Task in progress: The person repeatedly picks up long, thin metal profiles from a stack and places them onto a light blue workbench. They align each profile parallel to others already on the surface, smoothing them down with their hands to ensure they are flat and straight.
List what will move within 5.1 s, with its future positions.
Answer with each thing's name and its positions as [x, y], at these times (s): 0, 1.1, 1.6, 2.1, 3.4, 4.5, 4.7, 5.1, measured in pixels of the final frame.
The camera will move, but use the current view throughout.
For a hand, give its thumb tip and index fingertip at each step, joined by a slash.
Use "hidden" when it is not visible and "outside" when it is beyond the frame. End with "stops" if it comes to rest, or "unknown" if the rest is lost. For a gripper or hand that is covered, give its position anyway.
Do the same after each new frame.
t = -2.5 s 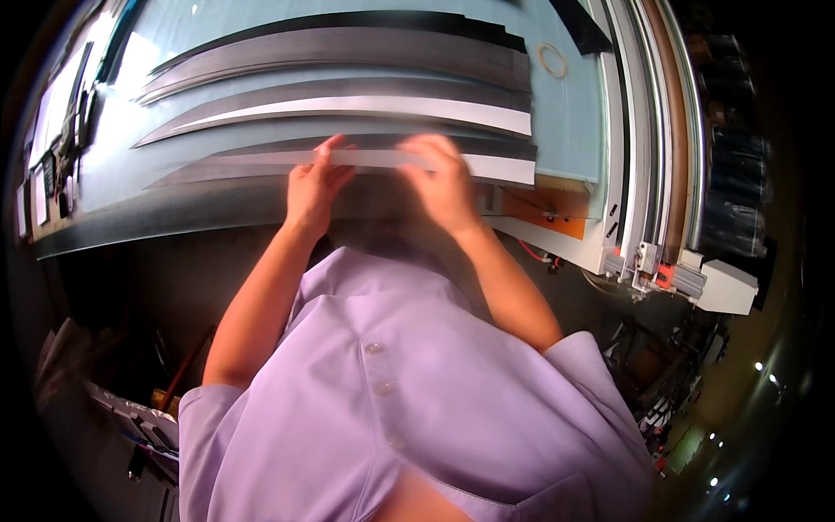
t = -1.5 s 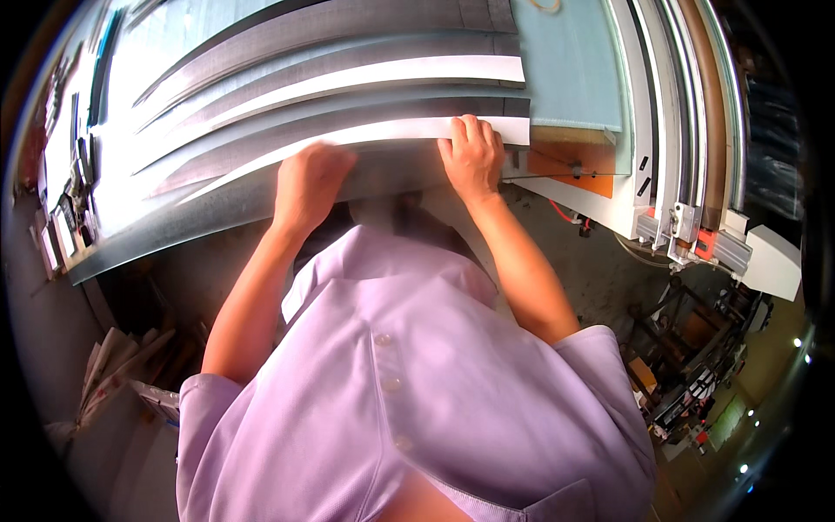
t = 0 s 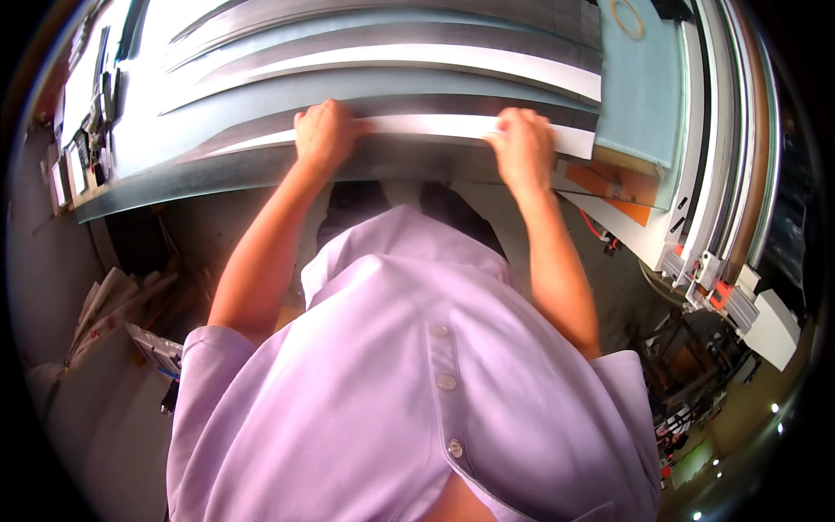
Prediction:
gray tapered film sheet: [398, 127] [398, 127] [398, 127] [398, 127] [398, 127] [391, 104] [378, 50] [386, 57]
white and black tapered strip: [417, 124] [386, 130] [386, 124] [382, 119] [426, 116] [418, 107] [406, 60] [411, 64]
left hand: [369, 125]/[346, 131] [262, 140]/[247, 149] [223, 143]/[204, 143] [331, 164]/[307, 123] [306, 140]/[292, 107] [287, 112]/[279, 100] [287, 74]/[278, 43] [306, 82]/[303, 39]
right hand: [486, 138]/[505, 131] [444, 134]/[473, 140] [441, 132]/[468, 137] [442, 128]/[470, 134] [517, 134]/[543, 129] [515, 102]/[528, 90] [501, 68]/[512, 21] [496, 88]/[489, 30]

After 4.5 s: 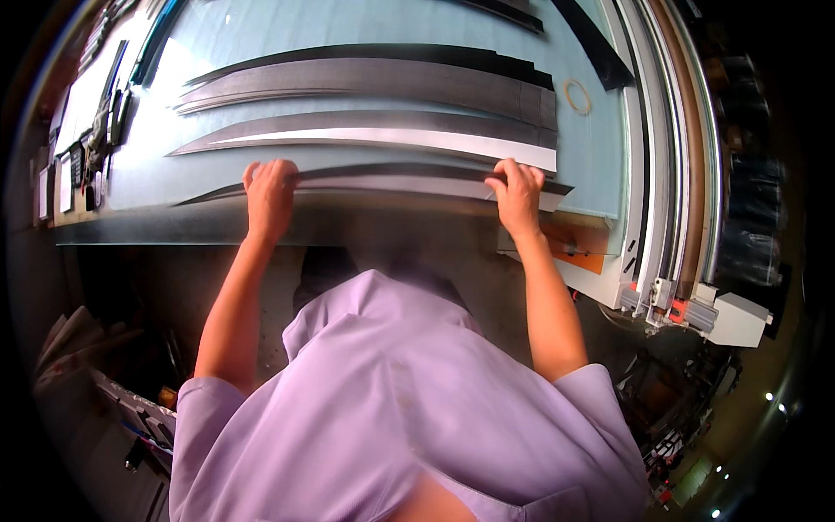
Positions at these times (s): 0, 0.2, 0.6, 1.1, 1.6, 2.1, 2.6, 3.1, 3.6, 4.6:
gray tapered film sheet: [385, 180] [377, 131] stops
white and black tapered strip: [404, 184] [397, 142] stops
gray tapered film sheet: [378, 78] [378, 78] [378, 78] [378, 78] [392, 81] [367, 215] [364, 199] stops
white and black tapered strip: hidden hidden hidden hidden hidden [410, 48] [390, 55] [415, 69] [410, 198] [411, 196]
left hand: [296, 177]/[292, 165] [299, 142]/[297, 111] [313, 153]/[316, 112] [336, 115]/[325, 80] [336, 111]/[328, 77] [326, 206]/[343, 181] [340, 218]/[346, 185] [346, 202]/[342, 163] [441, 203]/[421, 207] [452, 200]/[431, 199]
right hand: [488, 179]/[499, 168] [478, 151]/[489, 111] [471, 168]/[468, 118] [498, 116]/[503, 114] [502, 106]/[510, 107] [516, 135]/[518, 133] [494, 72]/[488, 59] [496, 95]/[494, 93] [527, 200]/[523, 189] [513, 209]/[516, 191]

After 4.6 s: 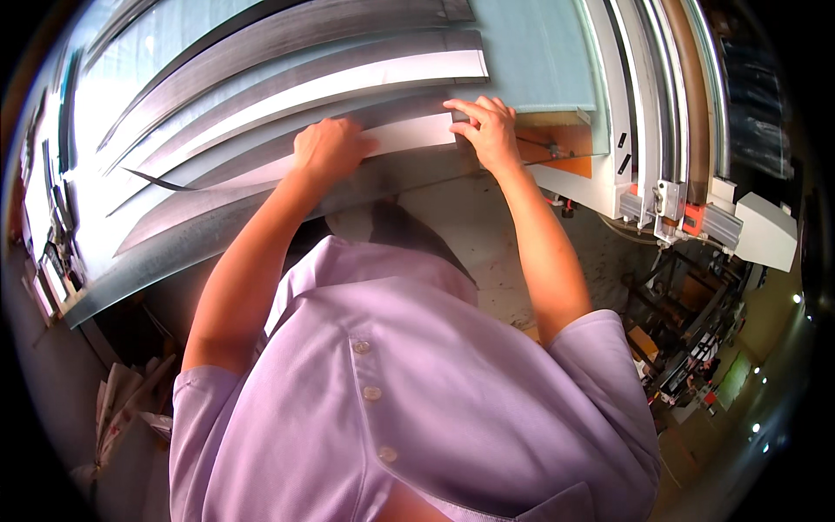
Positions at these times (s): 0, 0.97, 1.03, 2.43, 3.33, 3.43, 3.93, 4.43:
white and black tapered strip: [320, 155] [301, 161] [300, 162] [304, 165] [279, 175] stops
left hand: [366, 143]/[345, 149] [243, 183]/[229, 195] [244, 183]/[229, 195] [276, 176]/[255, 185] [192, 214]/[185, 224] [192, 214]/[185, 225] [167, 223]/[152, 232] [304, 209]/[273, 171]
right hand: [450, 128]/[446, 106] [460, 128]/[453, 104] [460, 128]/[453, 104] [387, 152]/[408, 147] [394, 147]/[417, 146] stops

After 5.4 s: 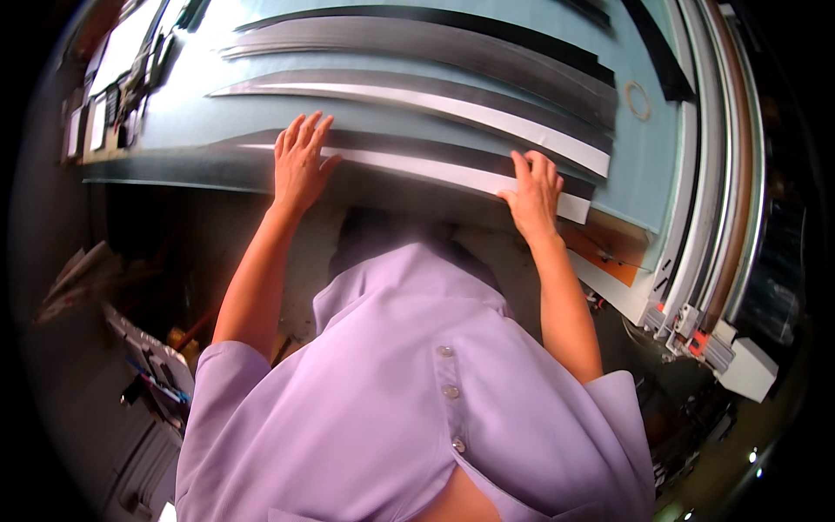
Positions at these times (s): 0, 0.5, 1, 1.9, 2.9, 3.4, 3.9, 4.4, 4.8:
gray tapered film sheet: [411, 161] [441, 110] stops
white and black tapered strip: [431, 168] [458, 125] [461, 118] stops
gray tapered film sheet: [433, 39] [433, 39] [433, 39] [458, 44] [421, 159] stops
white and black tapered strip: hidden hidden hidden hidden [466, 30] [462, 29] [497, 28] [452, 162] [450, 163]
left hand: [332, 151]/[325, 125] [358, 102]/[364, 62] [387, 77]/[386, 42] [402, 52]/[414, 34] [373, 171]/[385, 149] [373, 169]/[385, 146] [405, 155]/[418, 111] [505, 177]/[488, 173] [503, 175]/[488, 176]
right hand: [501, 189]/[516, 157] [516, 151]/[531, 104] [552, 105]/[556, 97] [572, 96]/[586, 98] [580, 68]/[581, 62] [575, 67]/[576, 65] [589, 96]/[590, 98] [570, 195]/[567, 186] [561, 196]/[564, 185]

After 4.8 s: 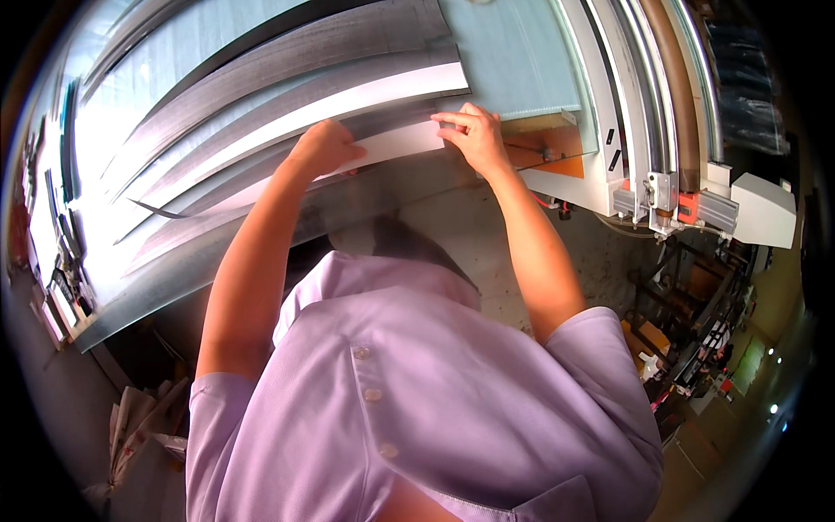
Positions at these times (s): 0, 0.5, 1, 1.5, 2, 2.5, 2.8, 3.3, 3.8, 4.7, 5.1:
white and black tapered strip: [316, 170] [315, 167] [314, 167] [315, 166] [315, 167] [308, 172] [301, 176] [300, 177] [301, 174] [287, 195] [284, 195]
left hand: [361, 153]/[350, 161] [362, 153]/[351, 160] [364, 151]/[352, 158] [365, 153]/[353, 160] [365, 154]/[354, 159] [286, 183]/[268, 190] [232, 205]/[220, 217] [238, 204]/[224, 216] [239, 204]/[226, 215] [192, 244]/[185, 253] [191, 242]/[185, 254]
right hand: [438, 134]/[435, 120] [437, 134]/[436, 120] [441, 133]/[438, 120] [442, 130]/[439, 119] [439, 134]/[438, 121] [441, 135]/[441, 120] [446, 134]/[444, 118] [449, 132]/[446, 116] [408, 184]/[416, 143] [412, 153]/[433, 149] [415, 151]/[436, 148]

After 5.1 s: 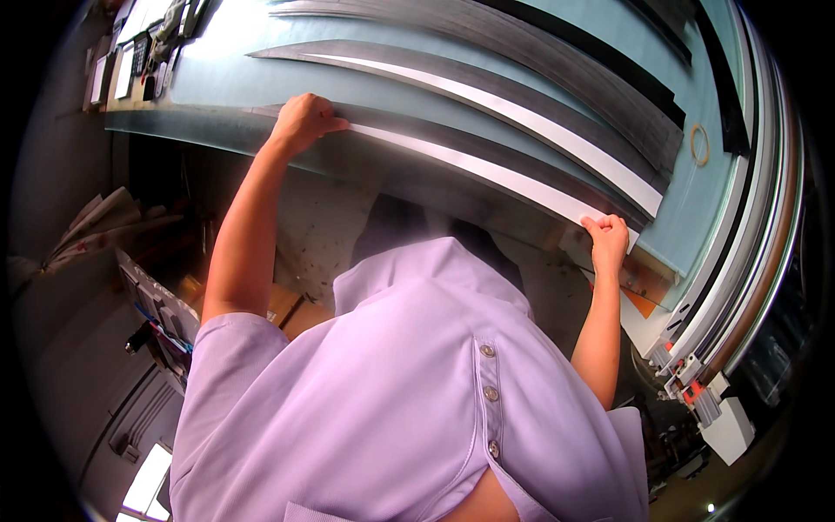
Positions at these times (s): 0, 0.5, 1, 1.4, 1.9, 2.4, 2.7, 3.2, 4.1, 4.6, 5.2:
gray tapered film sheet: [447, 153] [447, 153] [447, 153] [479, 152] [494, 108] [501, 104] stops
white and black tapered strip: [467, 162] [468, 162] [489, 168] [509, 169] [515, 121] stops
gray tapered film sheet: [489, 33] [489, 33] [489, 33] [489, 33] [489, 33] [509, 46] [486, 110] [474, 155] stops
white and black tapered strip: hidden hidden hidden hidden hidden hidden hidden [548, 26] [491, 183] [508, 162] [510, 163]
left hand: [345, 124]/[325, 128] [298, 112]/[275, 102] [372, 134]/[371, 97] [413, 145]/[425, 104] [424, 97]/[447, 56] [480, 66]/[497, 21] [464, 104]/[495, 83] [454, 168]/[474, 138] [533, 210]/[520, 202] [572, 203]/[558, 199] [574, 203]/[558, 197]
right hand: [583, 219]/[597, 230] [583, 219]/[598, 230] [554, 226]/[575, 195] [570, 213]/[589, 183] [622, 133]/[628, 131] [637, 125]/[646, 131] [639, 197]/[642, 195] [659, 105]/[659, 94] [607, 240]/[612, 231] [613, 230]/[618, 218] [612, 229]/[618, 218]

